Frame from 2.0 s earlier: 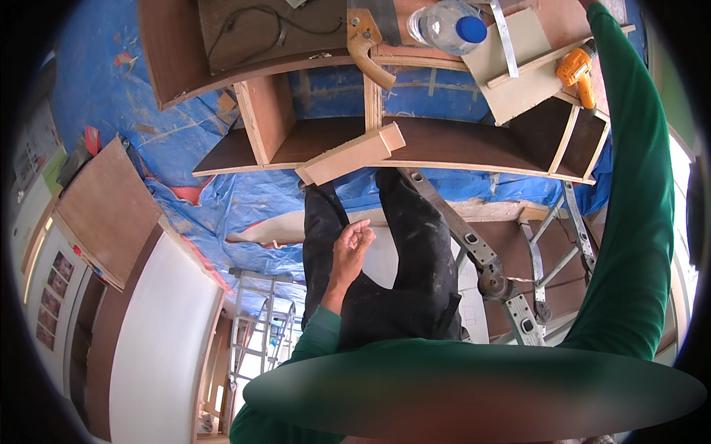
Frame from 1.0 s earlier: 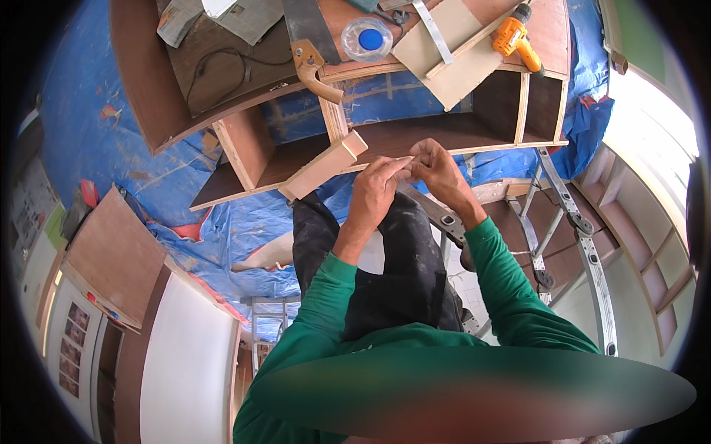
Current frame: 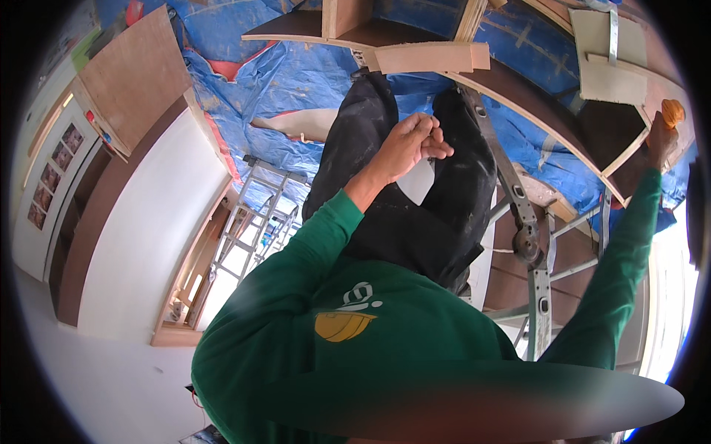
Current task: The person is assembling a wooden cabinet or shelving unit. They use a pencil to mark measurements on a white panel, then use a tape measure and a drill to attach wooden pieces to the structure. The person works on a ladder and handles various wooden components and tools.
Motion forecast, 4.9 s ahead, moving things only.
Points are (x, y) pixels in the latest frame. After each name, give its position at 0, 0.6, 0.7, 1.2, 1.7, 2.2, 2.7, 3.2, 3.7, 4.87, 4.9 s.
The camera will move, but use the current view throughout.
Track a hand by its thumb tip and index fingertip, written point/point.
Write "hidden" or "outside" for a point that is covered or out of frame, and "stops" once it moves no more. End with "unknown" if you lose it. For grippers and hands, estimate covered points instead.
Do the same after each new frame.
orange cordless drill: (672, 112) (459, 197) (456, 196) (459, 189) (462, 183) (458, 129) (464, 114) stops
small black screw: hidden (437, 106) (436, 110) (442, 111) hidden hidden hidden (458, 67) stops
left hand: (426, 117)/(437, 127) (431, 89)/(440, 92) (431, 90)/(440, 94) (436, 93)/(444, 97) (438, 89)/(447, 96) (455, 68)/(464, 73) (462, 62)/(472, 68) (448, 70)/(436, 39) (446, 72)/(448, 45) (449, 77)/(451, 45) (449, 77)/(451, 45)
right hand: (656, 109)/(661, 121) (434, 197)/(443, 182) (432, 195)/(439, 181) (437, 190)/(442, 178) (437, 188)/(445, 175) (442, 143)/(458, 130) (450, 128)/(465, 114) (453, 125)/(467, 111) (452, 126)/(467, 115) (458, 127)/(470, 114) (458, 127)/(470, 113)

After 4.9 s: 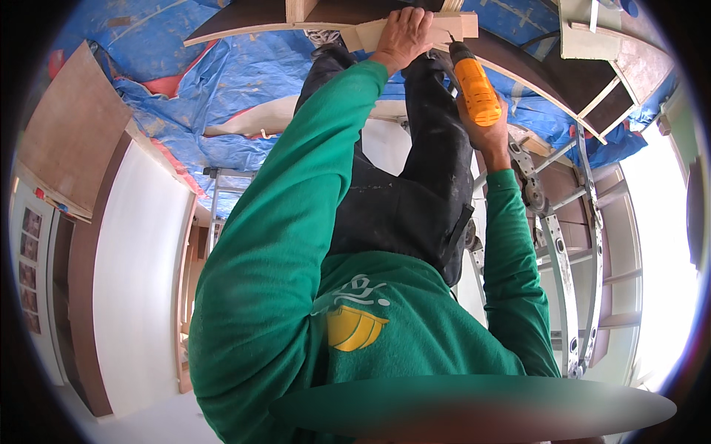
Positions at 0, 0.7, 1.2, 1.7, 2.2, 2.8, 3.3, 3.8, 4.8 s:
orange cordless drill: (474, 87) (472, 83) (473, 100) (494, 156) (481, 162) (471, 160) (480, 158) (476, 160) (477, 152)
left hand: (428, 45)/(431, 13) (429, 48)/(433, 15) (431, 46)/(430, 13) (564, 64)/(575, 52) unknown
right hand: (459, 98)/(468, 83) (462, 93)/(470, 81) (472, 110)/(487, 103) (471, 156)/(472, 149) (465, 168)/(462, 156) (458, 167)/(454, 158) (465, 166)/(462, 155) (464, 168)/(461, 156) (462, 161)/(458, 150)

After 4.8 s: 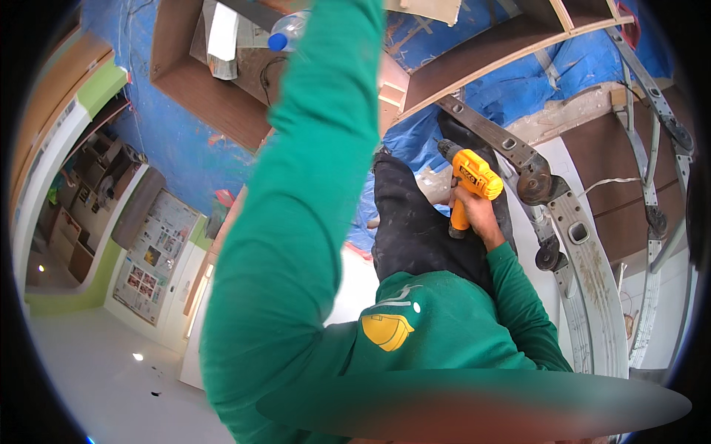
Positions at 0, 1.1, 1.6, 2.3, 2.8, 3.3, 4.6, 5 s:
orange cordless drill: (473, 174) (421, 186) (416, 180) (392, 174) (392, 164) (390, 159) (382, 159) (381, 157)
layered plywood block: (391, 98) (391, 98) (391, 98) (391, 98) (391, 98) (376, 128) (381, 116) (377, 116)
small black screw: hidden (395, 147) (397, 149) hidden hidden (363, 148) (357, 147) (357, 146)
left hand: outside (388, 147)/(391, 148) (388, 145)/(391, 146) (389, 135)/(395, 131) (391, 129)/(396, 124) (384, 141)/(363, 137) (386, 135)/(363, 126) (385, 136)/(361, 133)
right hand: (454, 192)/(453, 184) (414, 206)/(421, 195) (411, 200)/(417, 188) (394, 189)/(393, 175) (394, 181)/(393, 162) (391, 175)/(391, 158) (382, 175)/(384, 161) (382, 173)/(384, 160)

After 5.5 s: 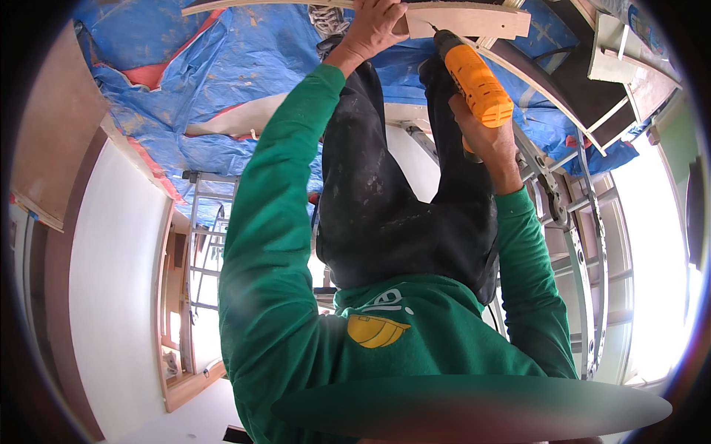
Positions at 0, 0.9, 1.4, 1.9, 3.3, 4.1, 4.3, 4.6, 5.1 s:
orange cordless drill: (475, 81) (475, 81) (473, 78) (471, 80) (453, 77) (495, 246) (484, 238) (498, 236) (527, 337)
layered plywood block: (458, 20) (461, 21) (459, 20) (458, 20) (462, 24) (436, 20) (456, 58) (553, 380) (631, 211)
small black screw: (502, 26) (502, 26) (501, 25) (501, 25) (503, 31) (492, 13) (533, 52) (627, 320) hidden
small black screw: (431, 24) (432, 25) (430, 23) (428, 24) (430, 23) (462, 156) (467, 231) (458, 357) hidden
left hand: (410, 30)/(408, 5) (409, 33)/(409, 5) (415, 37)/(411, 4) outside outside/(411, 5) (411, 38)/(394, 7) (397, 81)/(387, 38) (582, 386)/(563, 286) (587, 232)/(601, 118)
right hand: (454, 96)/(458, 83) (453, 96)/(459, 81) (451, 95)/(457, 80) (450, 98)/(458, 83) (460, 92)/(469, 71) (477, 253)/(479, 245) (463, 247)/(467, 240) (479, 243)/(481, 235) (522, 329)/(529, 324)

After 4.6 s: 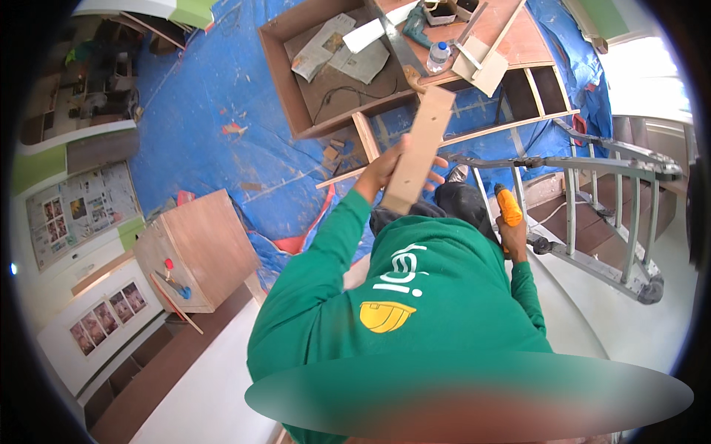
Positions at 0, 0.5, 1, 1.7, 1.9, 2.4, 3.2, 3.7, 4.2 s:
orange cordless drill: (508, 206) (592, 234) (565, 382) (638, 368) (657, 339) (670, 288) (658, 260) (662, 257) (657, 263)
layered plywood block: (419, 150) (438, 114) (408, 131) (542, 126) (635, 139) (682, 166) (674, 162) (673, 164) (667, 168)
left hand: (409, 137)/(438, 149) (439, 136)/(420, 118) (409, 156)/(407, 130) (520, 147)/(537, 119) (613, 154)/(629, 128) (672, 167)/(680, 151) (670, 172)/(679, 163) (667, 166)/(678, 160) (661, 162)/(673, 164)
right hand: (499, 219)/(501, 217) (571, 229)/(576, 223) (565, 351)/(577, 352) (637, 360)/(641, 368) (655, 333)/(656, 341) (674, 291)/(677, 299) (665, 272)/(667, 273) (666, 269)/(666, 271) (653, 276)/(659, 277)

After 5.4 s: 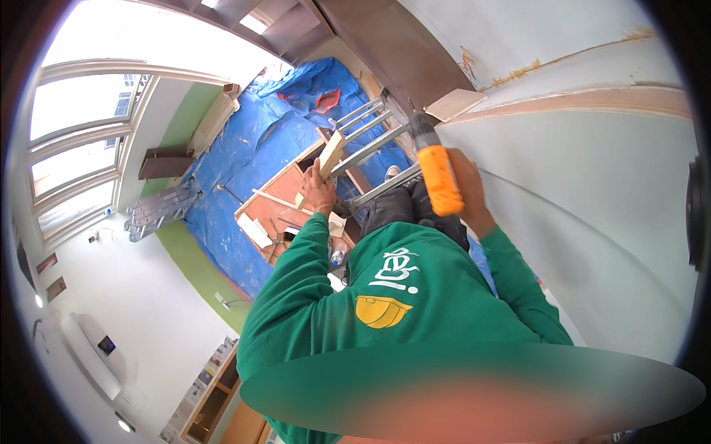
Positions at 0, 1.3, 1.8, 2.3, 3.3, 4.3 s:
orange cordless drill: (438, 173) (612, 316) (610, 320) (610, 318) (610, 316) (610, 312)
right hand: (436, 173)/(439, 157) (590, 291)/(617, 279) (593, 295)/(613, 290) (594, 291)/(610, 288) (594, 296)/(607, 291) (594, 287)/(612, 285)

